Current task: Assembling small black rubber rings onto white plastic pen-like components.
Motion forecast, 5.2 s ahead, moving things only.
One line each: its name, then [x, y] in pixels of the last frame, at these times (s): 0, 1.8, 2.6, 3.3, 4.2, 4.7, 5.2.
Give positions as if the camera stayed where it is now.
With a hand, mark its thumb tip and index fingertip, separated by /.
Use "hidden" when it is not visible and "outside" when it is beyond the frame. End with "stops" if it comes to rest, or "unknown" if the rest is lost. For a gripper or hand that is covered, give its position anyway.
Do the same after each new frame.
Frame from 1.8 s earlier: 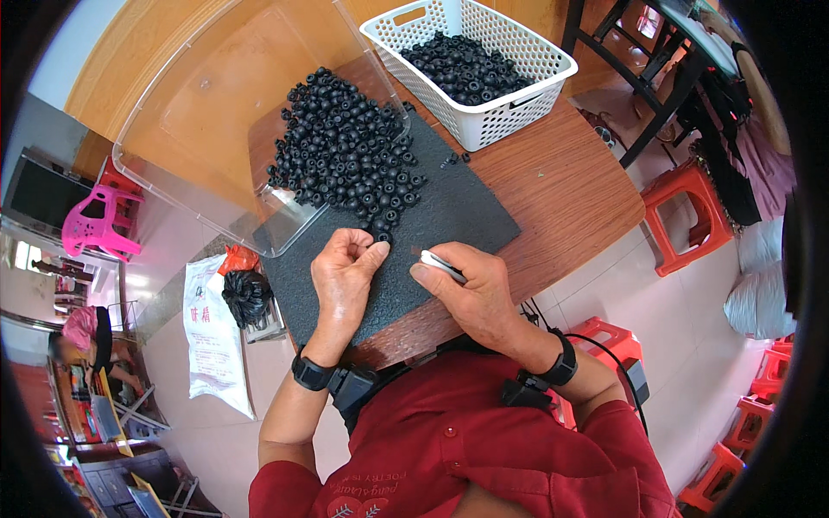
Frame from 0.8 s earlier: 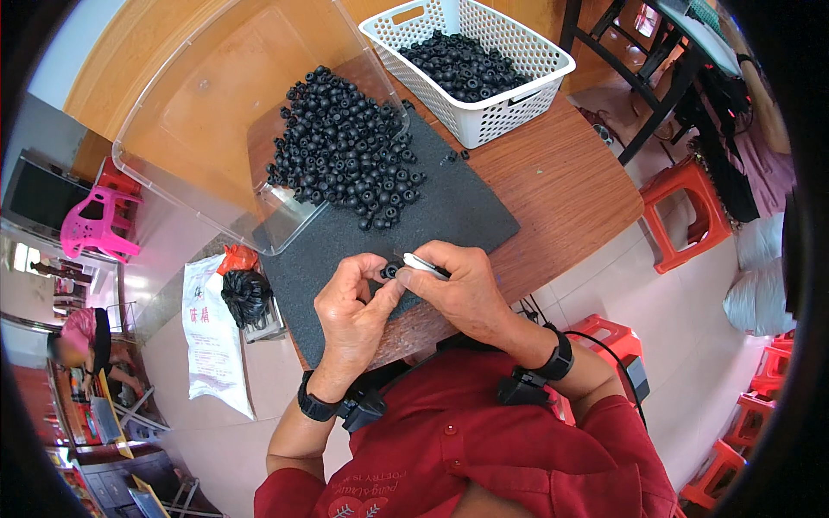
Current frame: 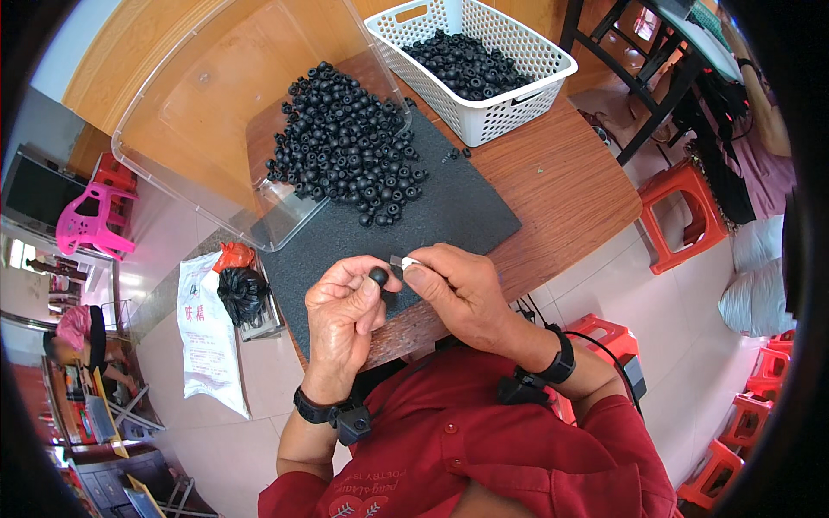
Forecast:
white craft knife: [421, 269] [428, 289] [434, 289] [418, 269] [427, 269] [491, 243] [484, 241]
small black rubber ring: hidden hidden hidden hidden [366, 304] [431, 64] hidden
left hand: [373, 277]/[380, 264] [365, 291]/[371, 275] [372, 291]/[377, 277] [370, 281]/[380, 267] [367, 265]/[386, 262] [447, 42]/[443, 45] [348, 208]/[346, 197]
right hand: [410, 274]/[407, 267] [392, 291]/[397, 285] [388, 300]/[409, 282] [395, 277]/[405, 273] [410, 273]/[411, 268] [471, 246]/[470, 245] [464, 247]/[462, 246]

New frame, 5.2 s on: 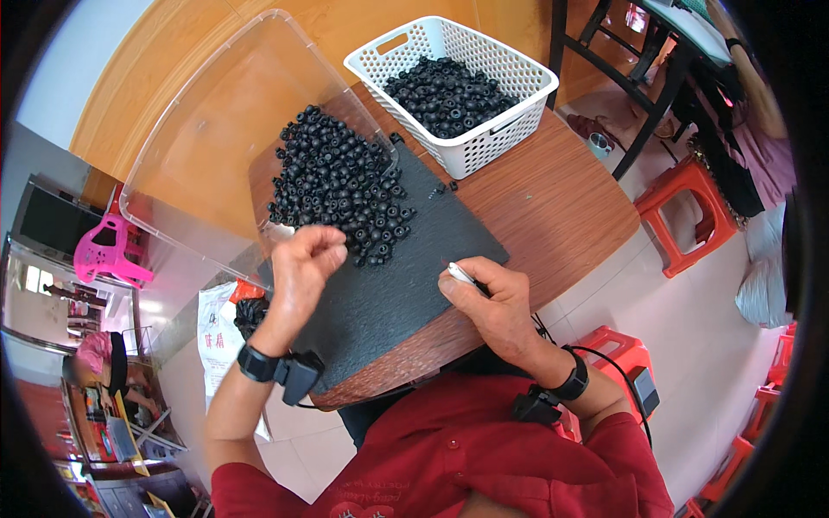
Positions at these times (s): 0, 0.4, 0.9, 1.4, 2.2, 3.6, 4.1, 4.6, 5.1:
white craft knife: [466, 278] [454, 287] [436, 297] [397, 313] [401, 310] [416, 320] [417, 324] [401, 312] [427, 291]
small black rubber ring: hidden hidden [351, 294] [359, 309] [355, 321] [365, 323] [371, 319] [367, 317] [342, 301]
left hand: [341, 250]/[339, 239] [360, 266]/[353, 251] [356, 300]/[350, 282] [350, 311]/[357, 293] [345, 325]/[356, 309] [354, 324]/[366, 309] [360, 319]/[377, 309] [360, 321]/[371, 305] [346, 273]/[352, 272]
right hand: [446, 285]/[446, 283] [433, 295]/[434, 292] [415, 305]/[416, 300] [373, 320]/[375, 309] [381, 314]/[385, 308] [375, 329]/[385, 304] [374, 340]/[390, 327] [377, 321]/[389, 316] [407, 295]/[415, 289]

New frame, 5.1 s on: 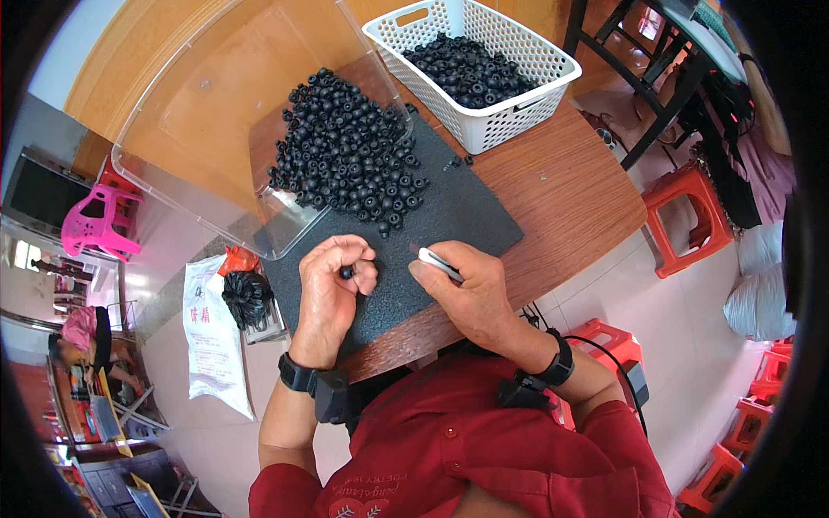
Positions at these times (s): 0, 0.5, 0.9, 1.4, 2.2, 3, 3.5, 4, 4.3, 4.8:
white craft knife: [439, 264] [438, 265] [434, 264] [421, 278] [433, 291] [442, 295] [441, 286] [418, 284] [449, 259] [484, 262]
small black rubber ring: [346, 272] hidden hidden hidden hidden hidden hidden hidden [360, 301] hidden
small black rubber ring: [383, 229] [379, 226] [382, 268] [382, 291] [375, 291] [382, 297] [380, 291] [379, 288] [391, 269] hidden
left hand: [352, 243]/[357, 241] [386, 233]/[372, 230] [385, 273]/[381, 261] [378, 300]/[381, 276] [366, 294]/[373, 276] [367, 296]/[384, 285] [368, 289]/[382, 277] [380, 296]/[379, 278] [373, 264]/[388, 263] [423, 29]/[395, 29]
right hand: [418, 268]/[426, 261] [418, 272]/[428, 265] [413, 269]/[420, 259] [394, 290]/[398, 285] [397, 292]/[400, 283] [393, 304]/[415, 291] [400, 300]/[414, 292] [390, 291]/[399, 288] [427, 261]/[428, 260] [464, 265]/[463, 265]

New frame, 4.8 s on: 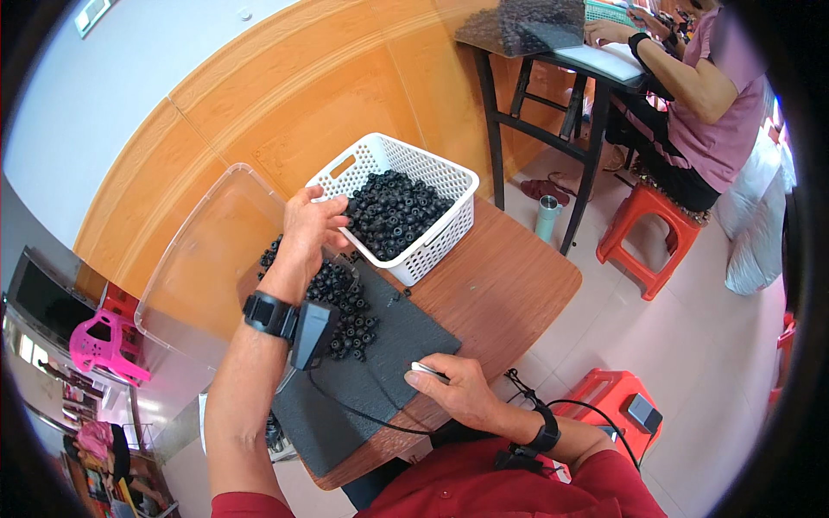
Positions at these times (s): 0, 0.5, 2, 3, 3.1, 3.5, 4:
white craft knife: [430, 372] [456, 368] [453, 365] [442, 357] stops
left hand: [344, 197]/[328, 194] [321, 386]/[326, 385] [346, 399]/[344, 391] [327, 394]/[326, 382] stops
right hand: [411, 378]/[416, 376] [419, 371]/[429, 368] [417, 365]/[430, 363] [416, 357]/[419, 356] [415, 360]/[418, 357] stops

